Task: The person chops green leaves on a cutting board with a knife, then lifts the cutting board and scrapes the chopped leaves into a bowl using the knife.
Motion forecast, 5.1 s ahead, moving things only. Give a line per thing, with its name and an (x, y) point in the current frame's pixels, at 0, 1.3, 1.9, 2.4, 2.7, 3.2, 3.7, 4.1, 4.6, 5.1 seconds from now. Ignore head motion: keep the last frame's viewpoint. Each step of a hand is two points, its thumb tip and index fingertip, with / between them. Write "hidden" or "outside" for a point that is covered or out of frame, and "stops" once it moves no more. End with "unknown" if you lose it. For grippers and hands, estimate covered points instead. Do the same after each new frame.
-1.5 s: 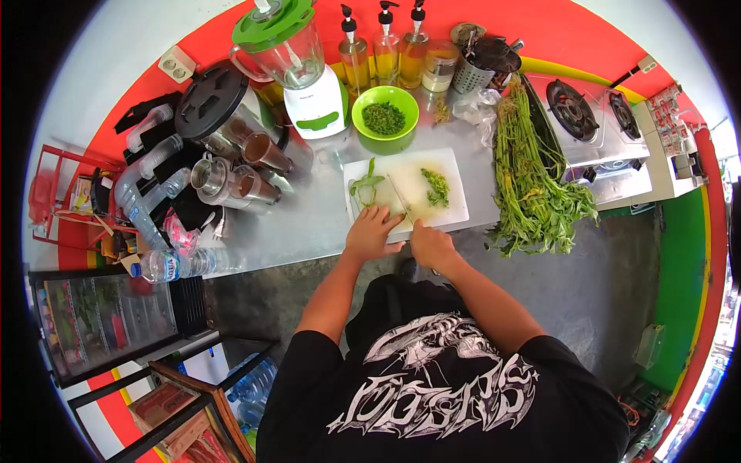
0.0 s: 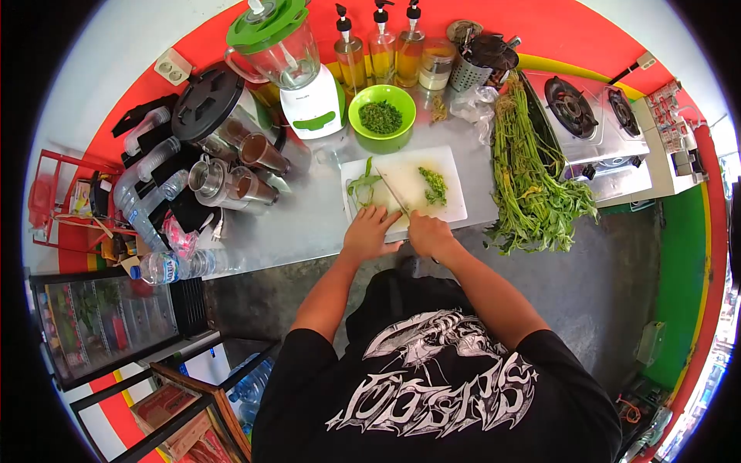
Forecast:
kitchen knife: (403, 207) (397, 212) (432, 196) (440, 208) (438, 208) (440, 213) (448, 215) (442, 212) (431, 214) (400, 219)
leafy green sprig: (366, 178) (366, 178) (366, 178) (366, 178) (366, 178) (363, 183) (358, 188) (360, 193) (383, 191) (352, 205)
left hand: (399, 243)/(399, 213) (395, 238)/(386, 211) (358, 205)/(351, 195) (357, 205)/(352, 202) (356, 204)/(352, 203) (358, 208)/(353, 207) (342, 203)/(340, 203) (340, 192)/(338, 187) (365, 223)/(366, 218) (330, 222)/(330, 216)
right hand: (414, 237)/(420, 223) (403, 235)/(413, 231) (434, 220)/(443, 212) (443, 232)/(453, 227) (442, 233)/(451, 228) (445, 240)/(453, 237) (451, 240)/(462, 241) (446, 240)/(454, 235) (438, 241)/(447, 236) (410, 238)/(419, 232)

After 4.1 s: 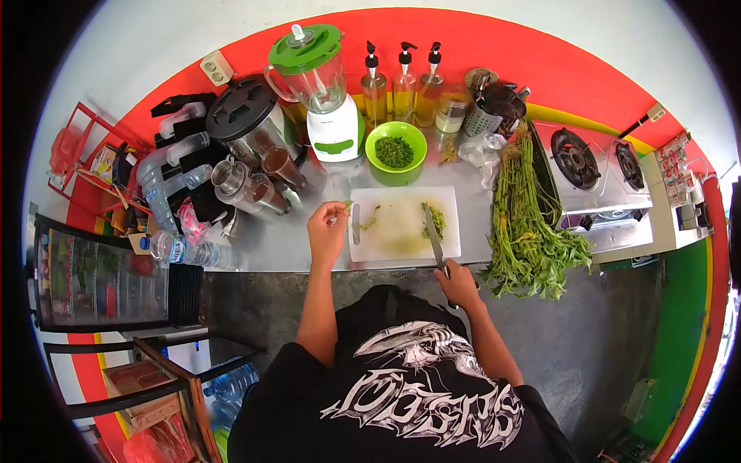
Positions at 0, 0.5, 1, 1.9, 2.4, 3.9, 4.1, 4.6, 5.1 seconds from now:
kitchen knife: (437, 247) (426, 247) (397, 248) (425, 244) (422, 247) (419, 240) stops
leafy green sprig: (362, 216) (385, 219) (355, 227) (400, 238) (391, 240) stops
left hand: (345, 213)/(344, 208) (365, 247)/(366, 242) (332, 239)/(333, 233) (379, 247)/(378, 242) (348, 246)/(349, 237) (402, 252)/(405, 241) (402, 251)/(403, 241) (406, 242)/(403, 238) (407, 243)/(404, 237)
right hand: (437, 272)/(445, 270) (429, 272)/(439, 270) (404, 266)/(413, 262) (429, 267)/(438, 269) (425, 272)/(434, 268) (423, 275)/(429, 258) (420, 271)/(426, 257) (420, 266)/(427, 255) (417, 272)/(422, 259)

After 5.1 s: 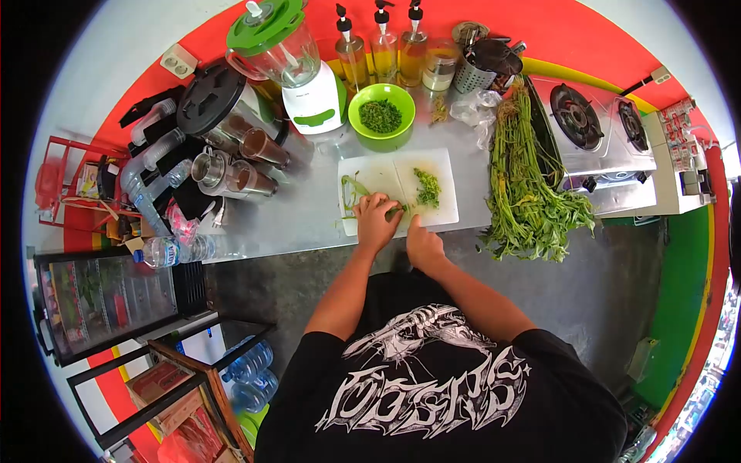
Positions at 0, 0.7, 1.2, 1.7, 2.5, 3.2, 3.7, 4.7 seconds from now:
right hand: (414, 242)/(419, 227) (416, 244)/(420, 227) (414, 233)/(419, 223) (411, 237)/(418, 228) (409, 236)/(415, 223) (411, 235)/(416, 227) (407, 231)/(413, 220) (402, 232)/(413, 224)

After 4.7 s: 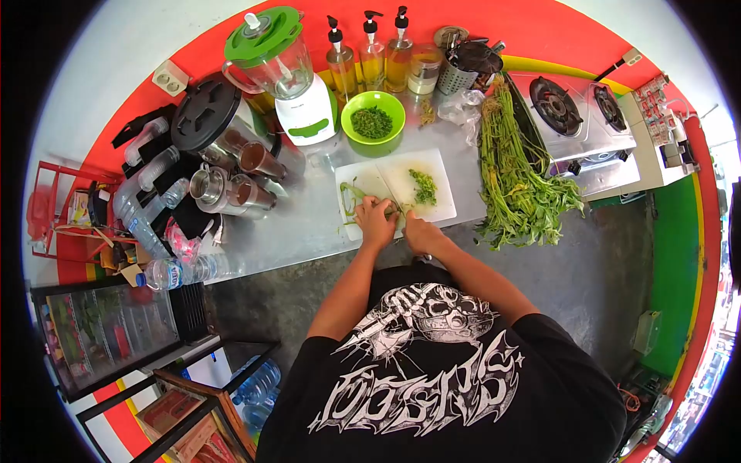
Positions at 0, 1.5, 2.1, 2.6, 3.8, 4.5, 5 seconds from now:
left hand: (396, 216)/(392, 208) (391, 218)/(389, 210) (391, 217)/(389, 210) (392, 218)/(387, 212) (386, 219)/(384, 211) (383, 218)/(382, 213) (384, 221)/(358, 200)

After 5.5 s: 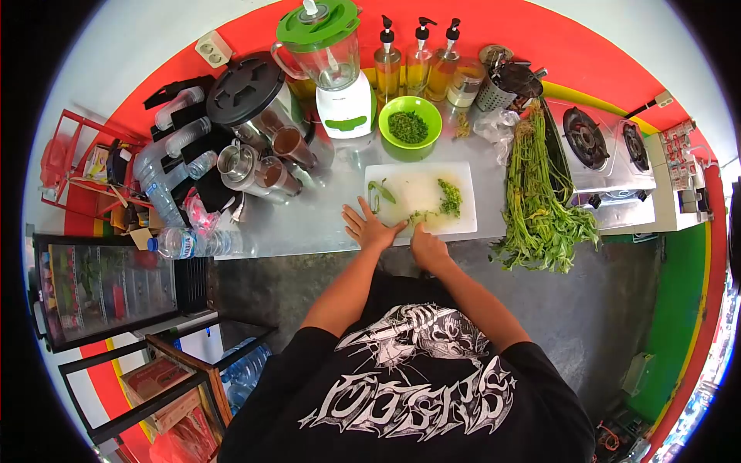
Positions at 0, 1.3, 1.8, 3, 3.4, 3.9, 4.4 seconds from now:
kitchen knife: (413, 219) (429, 211) (417, 214) (413, 214) stops
right hand: (415, 243)/(422, 237) (431, 232)/(440, 228) (421, 239)/(427, 232) (413, 241)/(424, 233) (414, 243)/(422, 235) (411, 236)/(422, 230) (405, 240)/(416, 233)

